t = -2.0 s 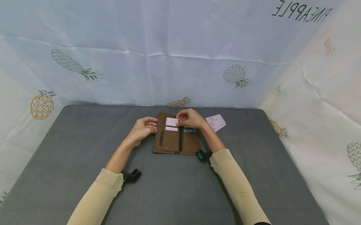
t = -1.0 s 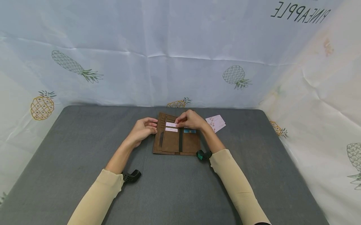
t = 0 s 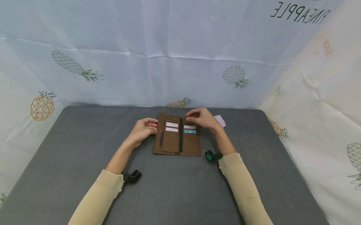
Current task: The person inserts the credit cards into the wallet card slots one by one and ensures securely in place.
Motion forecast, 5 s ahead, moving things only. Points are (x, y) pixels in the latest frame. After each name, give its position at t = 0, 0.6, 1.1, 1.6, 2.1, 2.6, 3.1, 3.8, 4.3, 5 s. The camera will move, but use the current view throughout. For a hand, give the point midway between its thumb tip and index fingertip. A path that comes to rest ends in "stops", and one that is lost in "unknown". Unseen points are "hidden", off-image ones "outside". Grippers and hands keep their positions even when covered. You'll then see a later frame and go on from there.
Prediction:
pink credit card: (220, 122) (216, 125) (216, 124) (219, 119) (215, 116) (198, 113) (190, 116) (190, 116) (190, 118) (190, 122)
right hand: (186, 118) (218, 119) (217, 122) (220, 118) (216, 113) (198, 108) (188, 110) (190, 113) (190, 115) (189, 122)

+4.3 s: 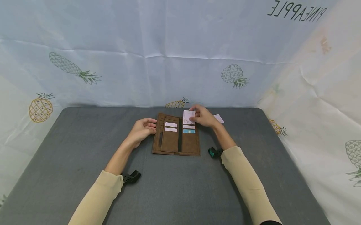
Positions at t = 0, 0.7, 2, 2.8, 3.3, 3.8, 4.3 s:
pink credit card: (217, 119) (217, 119) (212, 121) (213, 120) (208, 117) (194, 112) (176, 113)
right hand: (189, 115) (188, 122) (208, 116) (218, 118) (213, 113) (196, 105) (177, 106)

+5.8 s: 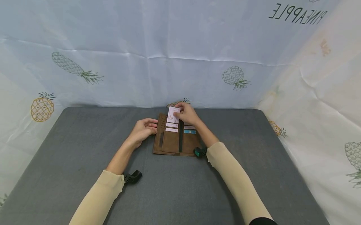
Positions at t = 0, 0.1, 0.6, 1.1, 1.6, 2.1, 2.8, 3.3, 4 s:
pink credit card: (174, 115) (174, 115) (173, 117) (173, 120) (172, 121) stops
left hand: (156, 127) (156, 127) (156, 126) (156, 126) (156, 126) (156, 126) (156, 128) (156, 130) (149, 117)
right hand: (173, 111) (173, 111) (174, 114) (172, 118) (172, 120) (172, 121) (187, 114) (204, 117) (218, 109)

